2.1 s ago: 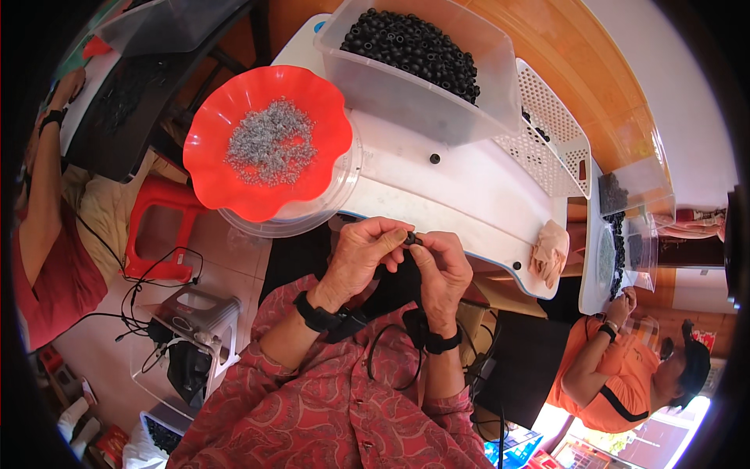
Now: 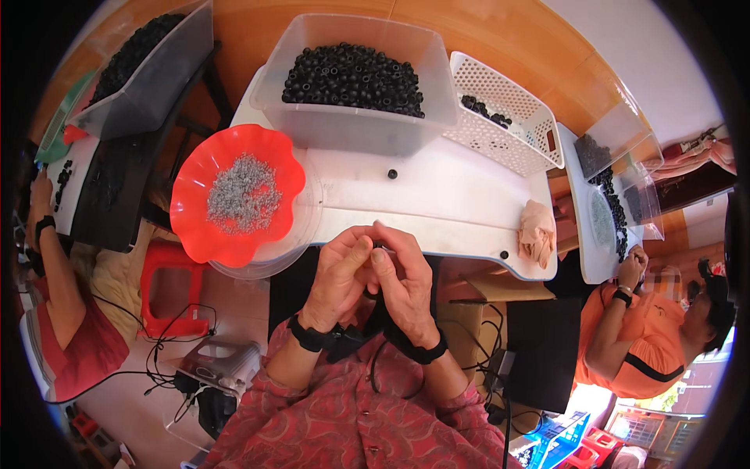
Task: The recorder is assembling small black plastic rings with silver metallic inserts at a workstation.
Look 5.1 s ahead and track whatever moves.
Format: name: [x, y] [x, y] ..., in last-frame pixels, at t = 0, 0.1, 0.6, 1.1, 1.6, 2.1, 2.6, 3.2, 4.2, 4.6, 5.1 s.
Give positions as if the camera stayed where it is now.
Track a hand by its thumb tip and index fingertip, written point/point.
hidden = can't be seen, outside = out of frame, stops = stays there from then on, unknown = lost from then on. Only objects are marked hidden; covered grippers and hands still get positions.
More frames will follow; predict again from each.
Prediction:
black plastic ring: [379, 245] [383, 240] [473, 158] hidden hidden hidden hidden hidden hidden hidden hidden
black plastic ring: [393, 174] [393, 174] [393, 174] [393, 174] [393, 174] [393, 183] [369, 218] hidden [367, 232] stops
left hand: [361, 234]/[380, 231] [369, 229]/[382, 231] [372, 216]/[369, 210] [374, 216]/[371, 210] [378, 221]/[374, 215] [379, 223]/[373, 214] [367, 215]/[369, 200] [366, 236]/[370, 227] [355, 232]/[368, 221] stops
right hand: [374, 257]/[380, 227] [382, 250]/[383, 228] [484, 152]/[474, 157] [521, 116]/[515, 113] [421, 136]/[420, 136] [392, 187]/[391, 164] [375, 225]/[371, 198] [366, 171]/[367, 167] [379, 234]/[382, 228] stops

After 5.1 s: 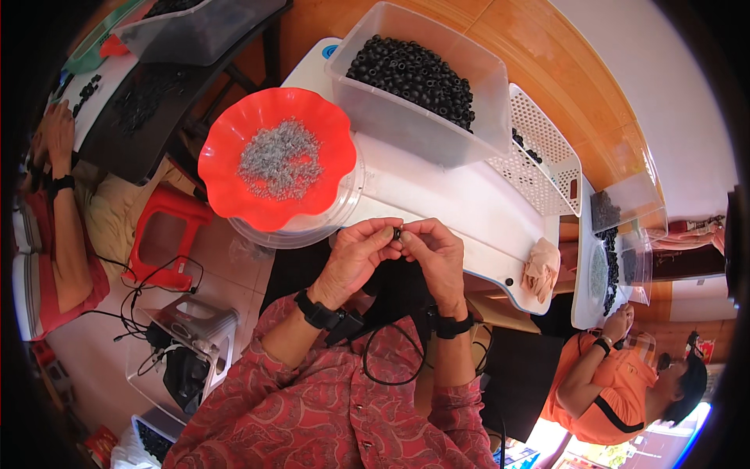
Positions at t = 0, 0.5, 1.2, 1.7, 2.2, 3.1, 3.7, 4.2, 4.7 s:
black plastic ring: [396, 233] [388, 231] [402, 218] [406, 222] hidden hidden hidden hidden hidden
handful of black plastic rings: hidden hidden hidden hidden hidden hidden [436, 59] [496, 124] [443, 196]
left hand: [386, 229]/[400, 222] [382, 231]/[392, 221] [395, 216]/[405, 207] [396, 219]/[405, 210] [400, 223]/[408, 215] [405, 226]/[413, 218] [401, 222]/[408, 214] stops
right hand: [407, 234]/[407, 229] [397, 233]/[400, 229] [481, 89]/[481, 87] [413, 111]/[422, 86] [405, 96]/[410, 62] [396, 101]/[396, 75] [427, 78]/[429, 69] [478, 137]/[484, 124] [437, 204]/[438, 196]

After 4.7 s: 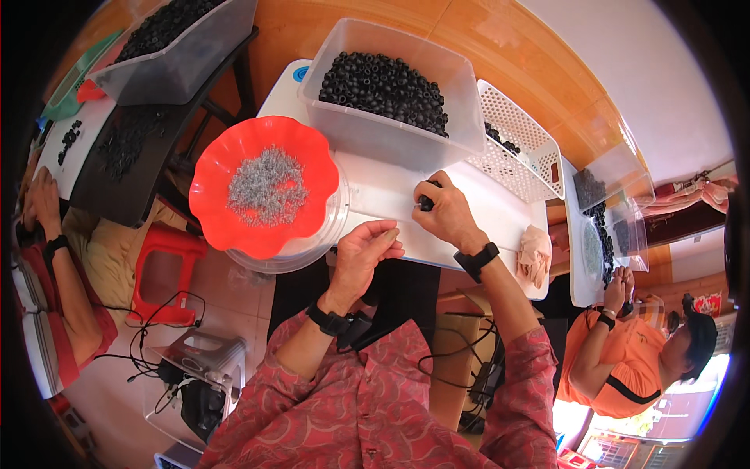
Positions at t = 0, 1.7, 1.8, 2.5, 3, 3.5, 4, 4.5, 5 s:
black plastic ring: hidden hidden hidden [399, 236] [391, 256] [384, 258] [382, 260] [392, 263] [408, 263]
small dark metallic insert: hidden hidden hidden [452, 245] [452, 245] [452, 245] [452, 245] [445, 247] [416, 258]
left hand: [389, 233]/[394, 224] [390, 236]/[395, 227] [391, 236]/[395, 227] [388, 235]/[393, 226] [381, 254]/[390, 245] [373, 255]/[387, 246] [371, 257]/[383, 249] [381, 257]/[394, 252] [399, 259]/[412, 251]
right hand: [421, 209]/[421, 200] [441, 172]/[443, 173] [444, 171]/[444, 173] [487, 221]/[488, 208] [467, 218]/[469, 206] [453, 236]/[453, 230] [464, 257]/[464, 251] [447, 252]/[449, 246] [422, 262]/[423, 251]

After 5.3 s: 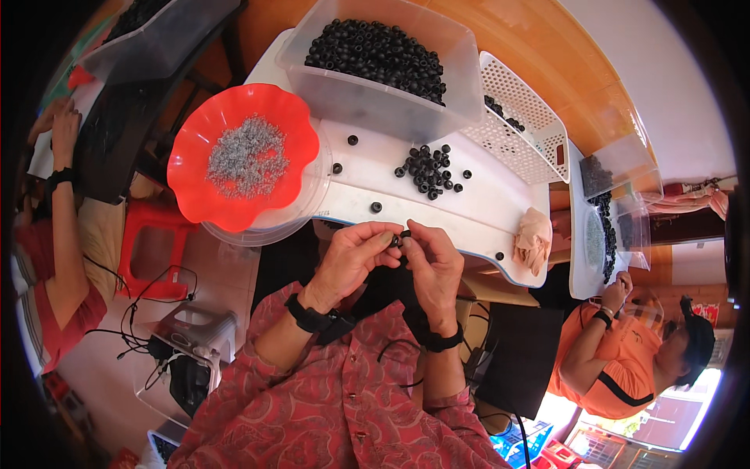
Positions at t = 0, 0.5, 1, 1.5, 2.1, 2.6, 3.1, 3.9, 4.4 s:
left hand: [384, 233]/[399, 228] [380, 233]/[396, 226] [380, 235]/[396, 228] [381, 237]/[395, 230] [380, 235]/[393, 231] [380, 238]/[393, 233] [381, 240]/[391, 233] [377, 244]/[389, 235] [381, 252]/[390, 243]
right hand: [409, 242]/[411, 226] [405, 246]/[407, 236] [401, 249]/[404, 241] [399, 250]/[404, 241] [398, 249]/[401, 241] [399, 249]/[402, 241] [398, 251]/[402, 244] [396, 255]/[401, 246] [392, 261]/[399, 252]

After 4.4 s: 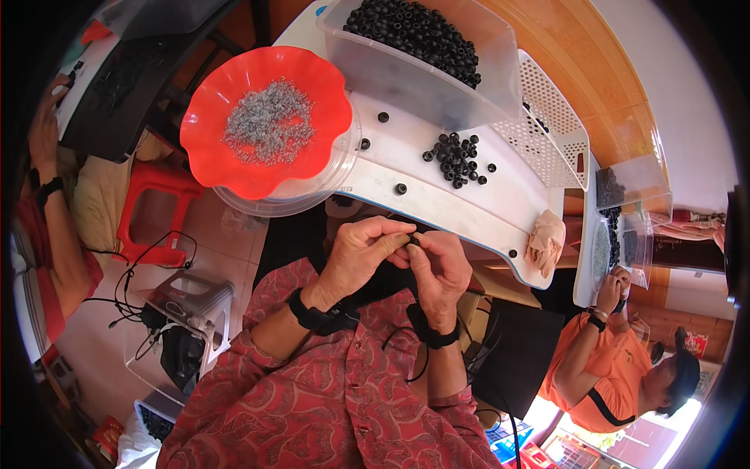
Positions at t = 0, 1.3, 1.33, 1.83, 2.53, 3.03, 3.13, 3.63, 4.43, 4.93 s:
black plastic ring: [412, 239] [407, 239] [406, 237] [394, 230] [397, 231] [387, 202] [389, 202] [400, 206] [405, 215] [408, 217]
left hand: [403, 236]/[412, 228] [407, 239]/[415, 228] [406, 236]/[414, 225] [387, 226]/[405, 219] [384, 222]/[405, 217] [371, 190]/[389, 185] [371, 190]/[392, 185] [353, 179]/[408, 188] [383, 198]/[415, 198] [396, 212]/[413, 201]
right hand: [413, 247]/[421, 239] [404, 241]/[402, 216] [396, 244]/[399, 216] [355, 247]/[391, 214] [363, 242]/[406, 199] [402, 229]/[426, 207] [408, 229]/[422, 212] [401, 229]/[406, 218] [400, 240]/[404, 231] [419, 230]/[429, 218]

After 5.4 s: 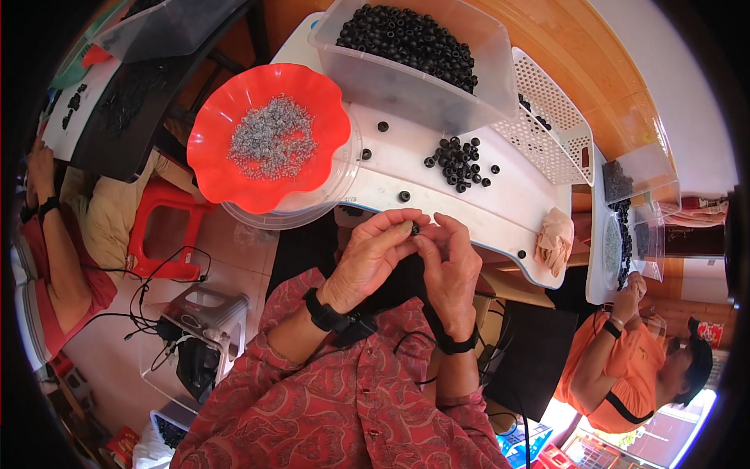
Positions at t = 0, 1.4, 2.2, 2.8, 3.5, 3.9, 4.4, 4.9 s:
black plastic ring: [414, 227] [413, 225] [406, 220] [407, 221] [408, 222] [408, 224] [411, 217] [414, 210]
left hand: [402, 224]/[419, 212] [392, 214]/[421, 208] [395, 216]/[414, 206] [395, 218]/[410, 208] [396, 217]/[410, 212] [397, 217]/[409, 213] [416, 222]/[419, 208] [416, 206]/[421, 198]
right hand: [425, 237]/[440, 216] [395, 240]/[405, 228] [428, 245]/[431, 236] [422, 236]/[428, 223] [414, 232]/[418, 220] [412, 232]/[411, 221] [423, 225]/[415, 217] [430, 212]/[415, 203]

